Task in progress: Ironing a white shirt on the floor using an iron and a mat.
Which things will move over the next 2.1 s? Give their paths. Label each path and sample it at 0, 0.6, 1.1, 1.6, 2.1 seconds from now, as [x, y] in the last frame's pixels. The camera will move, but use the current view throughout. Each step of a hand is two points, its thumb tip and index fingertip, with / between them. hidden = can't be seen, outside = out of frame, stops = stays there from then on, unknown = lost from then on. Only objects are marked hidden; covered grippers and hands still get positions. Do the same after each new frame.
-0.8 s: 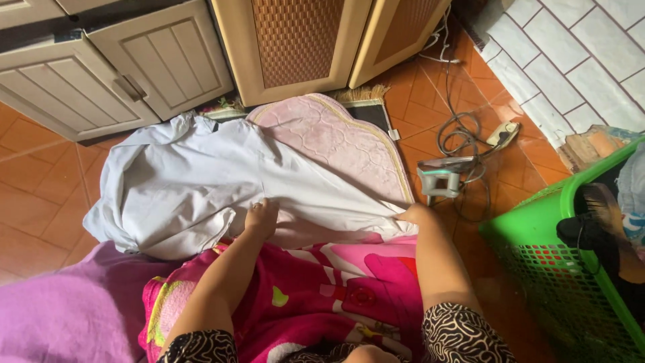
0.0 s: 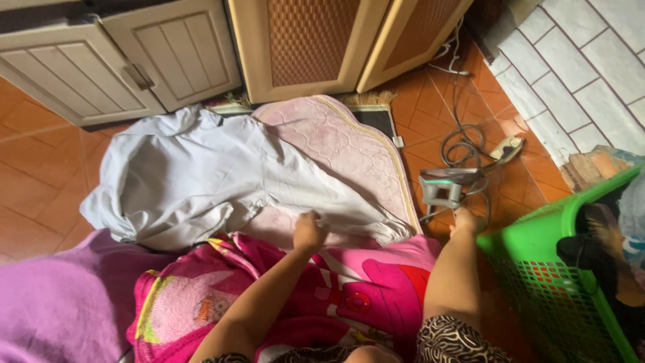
white shirt: [222, 182] [217, 187] [221, 196] [216, 188] [218, 187]
grey and teal iron: [446, 186] [449, 188] [432, 175] [300, 214] [326, 174]
left hand: [327, 216]/[322, 212] [379, 249]/[376, 238] [312, 218]/[307, 216] [268, 208]/[266, 214] [268, 209]/[266, 212]
right hand: [456, 206]/[477, 212] [444, 196]/[451, 199] [435, 176]/[453, 178] [286, 211]/[300, 201] [314, 159]/[329, 153]

